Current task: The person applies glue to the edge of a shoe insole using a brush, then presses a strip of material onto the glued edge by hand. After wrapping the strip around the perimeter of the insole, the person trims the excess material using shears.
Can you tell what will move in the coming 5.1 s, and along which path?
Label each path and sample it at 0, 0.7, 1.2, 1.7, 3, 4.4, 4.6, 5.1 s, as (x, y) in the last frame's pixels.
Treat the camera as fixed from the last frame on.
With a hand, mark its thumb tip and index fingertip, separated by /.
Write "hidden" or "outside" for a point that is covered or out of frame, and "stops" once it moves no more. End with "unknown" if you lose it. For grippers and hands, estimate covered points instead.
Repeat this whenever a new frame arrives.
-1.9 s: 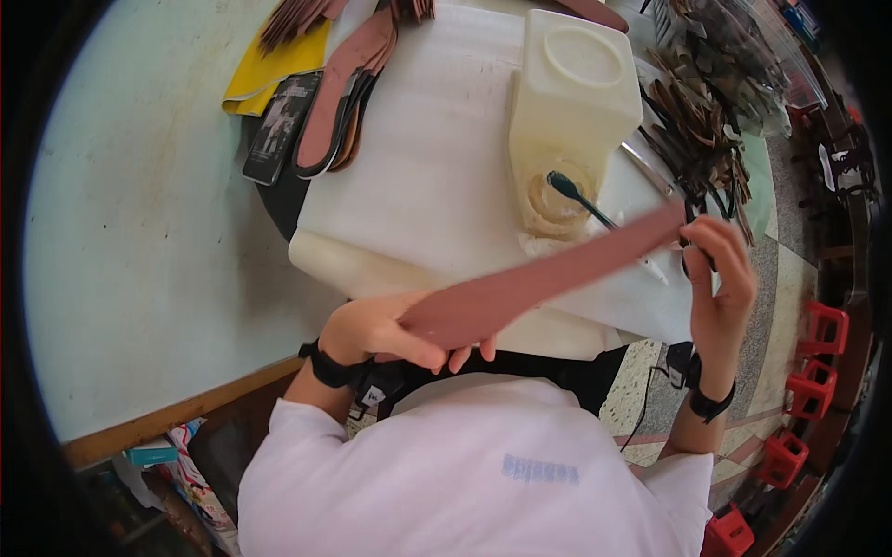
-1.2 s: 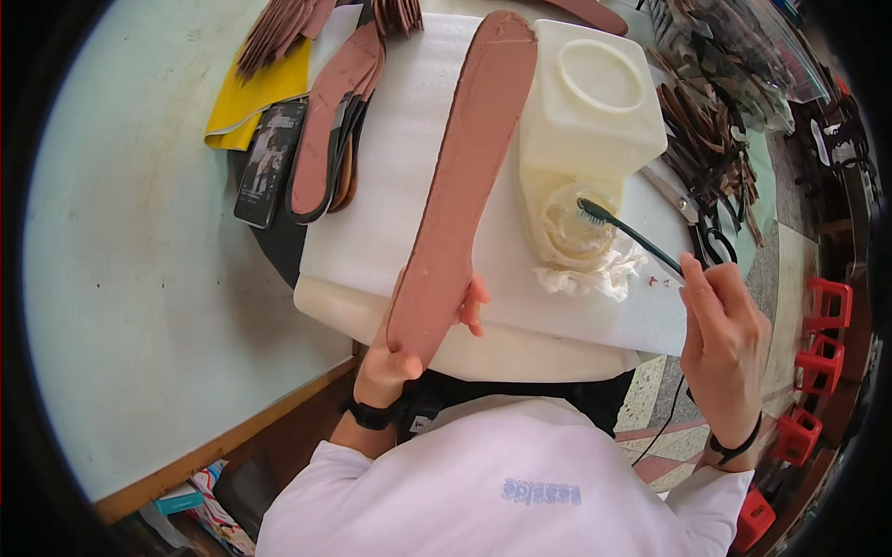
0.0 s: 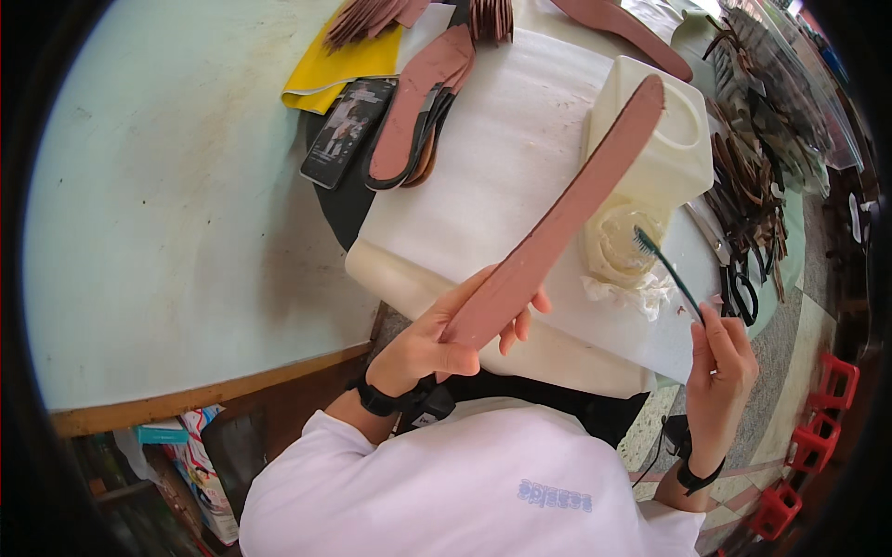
reddish-brown shoe insole: (557, 226) (647, 280) (681, 312) (685, 326) (585, 374) (570, 341) (574, 334) (564, 331)
teal and white toothbrush: (676, 280) (719, 326) (735, 348) (752, 333) (696, 350) (704, 322) (706, 310) (590, 377)
left hand: (482, 366)/(539, 269) (587, 388)/(618, 289) (621, 411)/(644, 313) (624, 417)/(658, 324) (510, 467)/(547, 386) (485, 442)/(530, 379) (493, 429)/(539, 361) (504, 425)/(542, 344)
right hand: (704, 329)/(710, 308) (714, 379)/(716, 355) (731, 394)/(747, 375) (742, 385)/(761, 366) (701, 385)/(716, 371) (697, 367)/(712, 346) (696, 359)/(710, 340) (624, 407)/(639, 393)

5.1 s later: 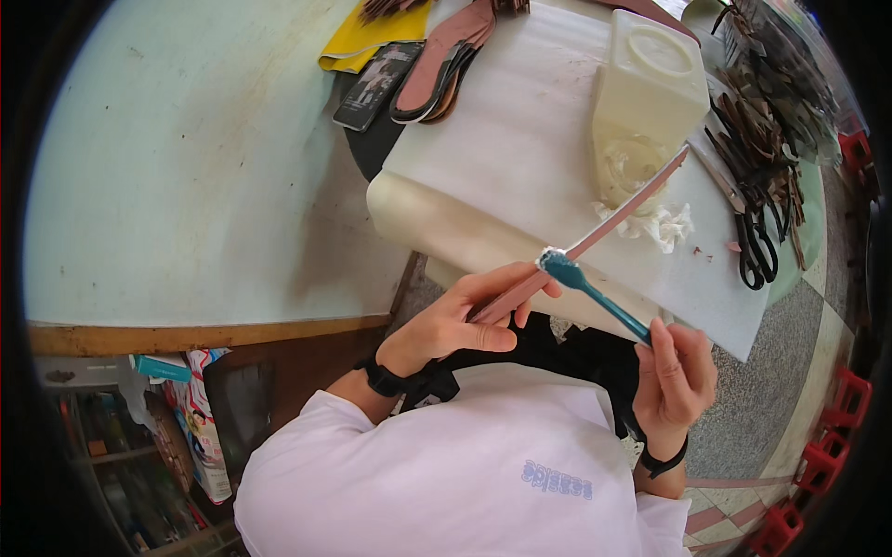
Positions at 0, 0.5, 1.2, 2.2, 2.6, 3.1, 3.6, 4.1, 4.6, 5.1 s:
reddish-brown shoe insole: (574, 251) (555, 241) (552, 222) (566, 237) (568, 234) (562, 228) (561, 233) (562, 233) (567, 237) (565, 251)
teal and white toothbrush: (602, 299) (687, 268) (626, 284) (686, 256) (652, 253) (626, 249) (635, 253) (657, 243) (697, 211) (718, 201)
left hand: (510, 350)/(553, 269) (502, 330)/(549, 265) (500, 298)/(529, 251) (501, 310)/(535, 268) (503, 305)/(539, 272) (500, 286)/(537, 270) (495, 291)/(530, 279) (493, 296)/(522, 286) (491, 298)/(517, 292) (489, 307)/(511, 300)
right hand: (641, 346)/(655, 320) (686, 327)/(701, 300) (651, 320)/(653, 296) (683, 296)/(691, 272) (674, 290)/(684, 265) (651, 289)/(657, 263) (662, 287)/(670, 264) (680, 279)/(689, 255) (709, 258)/(719, 235) (726, 252)/(734, 232)

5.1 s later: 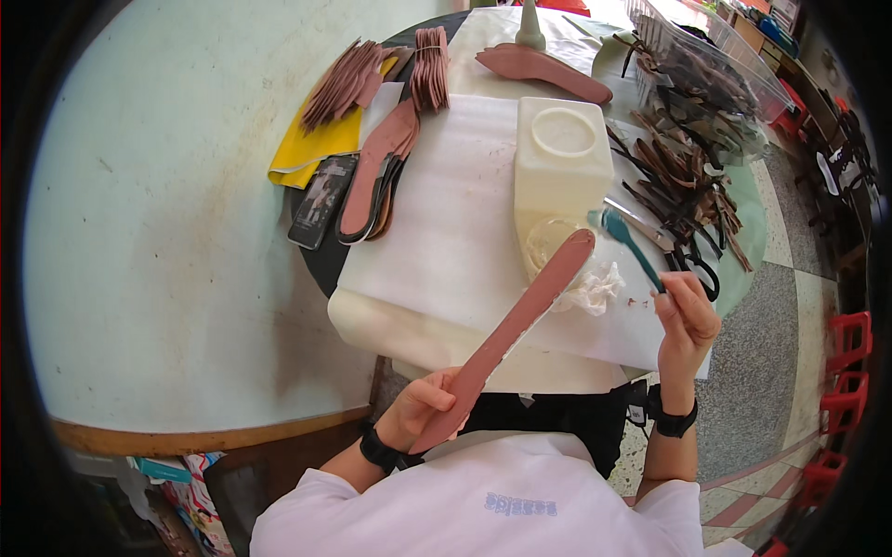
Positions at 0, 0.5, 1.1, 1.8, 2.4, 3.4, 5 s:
reddish-brown shoe insole: (507, 334) (501, 347) (498, 354) (497, 352) (504, 328) (486, 203) (476, 166)
teal and white toothbrush: (638, 255) (633, 274) (624, 290) (632, 287) (588, 322) (609, 265) (613, 271)
crumpled white tissue: (592, 291) (592, 291) (592, 291) (592, 291) (592, 291) (592, 291) (555, 301)
left hand: (449, 395)/(468, 385) (442, 408)/(462, 396) (444, 410)/(463, 399) (445, 408)/(465, 397) (453, 395)/(485, 368) (476, 283)/(469, 240) (473, 152)/(480, 119)
right hand: (654, 298)/(659, 277) (649, 311)/(654, 288) (643, 323)/(640, 304) (645, 328)/(646, 307) (618, 350)/(625, 331) (638, 297)/(642, 280) (571, 320)/(552, 299)

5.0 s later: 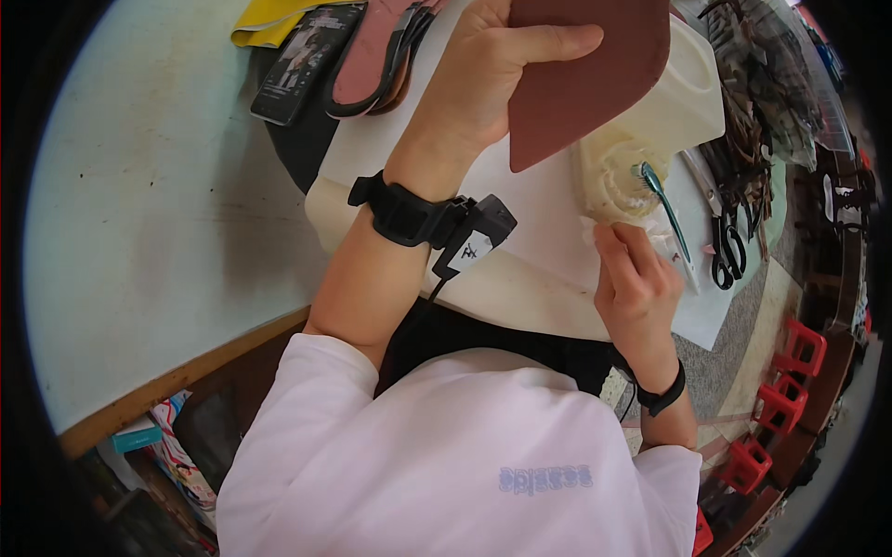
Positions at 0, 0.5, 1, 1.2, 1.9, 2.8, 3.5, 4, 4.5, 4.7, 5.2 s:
reddish-brown shoe insole: (588, 49) (580, 69) (579, 69) (581, 71) (597, 27) (692, 48) (621, 13) (596, 15) (597, 19) (592, 15) (608, 19)
crumpled white tissue: (599, 233) (586, 246) (581, 239) (588, 225) (607, 228) (631, 246) stops
left hand: (597, 31)/outside (593, 27)/(602, 0) (593, 30)/(604, 1) (599, 33)/(609, 4) (594, 48)/(595, 11) (623, 109)/(635, 54) (567, 97)/(582, 39) (582, 73)/(589, 37) (569, 69)/(576, 34) (556, 70)/(563, 31) (572, 72)/(581, 37)
right hand: (614, 261)/(603, 233) (603, 276)/(589, 249) (591, 263)/(582, 239) (567, 258)/(557, 232) (575, 256)/(571, 230) (717, 281)/(718, 262) unknown

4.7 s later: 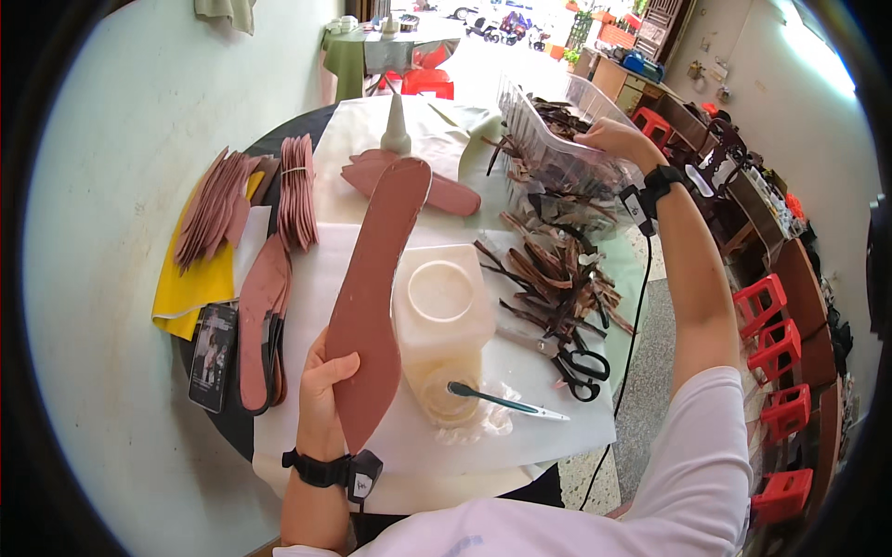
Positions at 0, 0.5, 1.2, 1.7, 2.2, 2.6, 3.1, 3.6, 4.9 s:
reddish-brown shoe insole: (371, 295) (382, 291) (390, 295) (417, 331) (480, 390) (484, 398) (511, 404) (563, 412) (575, 449)
long pink strip: hidden (636, 85) (706, 90) (757, 334) (592, 418) (591, 405) (592, 399) (664, 437) (595, 459)
left hand: (357, 359)/(359, 315) (368, 355)/(372, 314) (374, 354)/(378, 316) (406, 395)/(419, 353) (464, 458)/(468, 425) (475, 459)/(477, 432) (496, 455)/(499, 421) (526, 457)/(531, 425) (529, 474)/(547, 460)
right hand: (580, 150)/(590, 159) (641, 90)/(636, 85) (724, 40)/(717, 29) (756, 266)/(745, 240) (616, 438)/(618, 430) (587, 320)/(600, 326) (589, 298)/(589, 299) (703, 371)/(700, 356) (609, 454)/(615, 452)

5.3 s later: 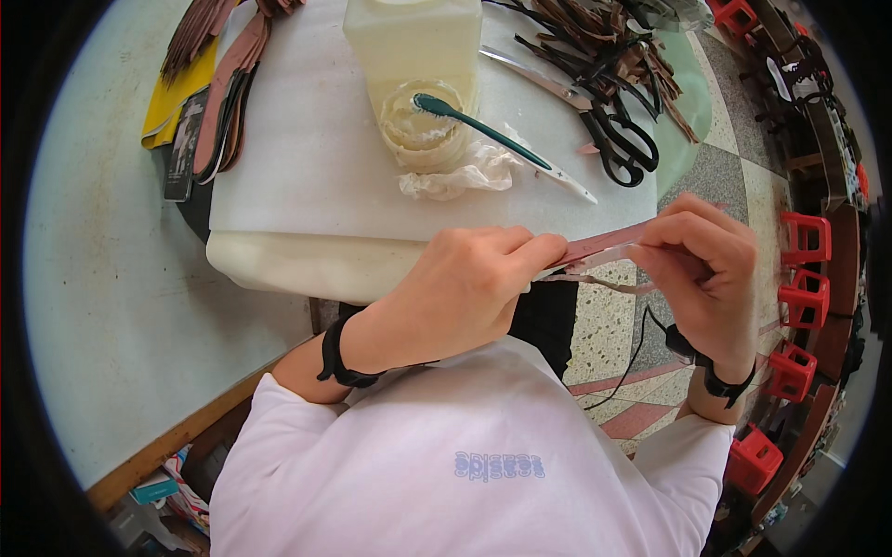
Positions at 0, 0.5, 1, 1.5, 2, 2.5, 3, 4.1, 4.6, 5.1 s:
reddish-brown shoe insole: (592, 242) (584, 244) (572, 246) (558, 252) (558, 258) (573, 271) (580, 272) (562, 251) (550, 257) (550, 255)
long pink strip: (616, 255) (609, 249) (602, 244) (587, 248) (579, 252) (578, 255) (591, 254) (630, 252) (615, 259) (604, 262)
left hand: (523, 267)/(548, 251) (521, 267)/(545, 250) (519, 264)/(545, 248) (513, 271)/(542, 251) (511, 277)/(543, 255) (551, 290)/(570, 243) (556, 265)/(573, 245) (519, 271)/(542, 246) (514, 277)/(531, 256) (503, 272)/(525, 259)
right hand: (644, 249)/(652, 247) (638, 239)/(648, 240) (632, 233)/(638, 229) (624, 237)/(618, 237) (625, 255)/(613, 245) (597, 275)/(602, 270) (612, 254)/(623, 237) (661, 244)/(671, 245) (650, 250)/(655, 244) (638, 268)/(642, 261)

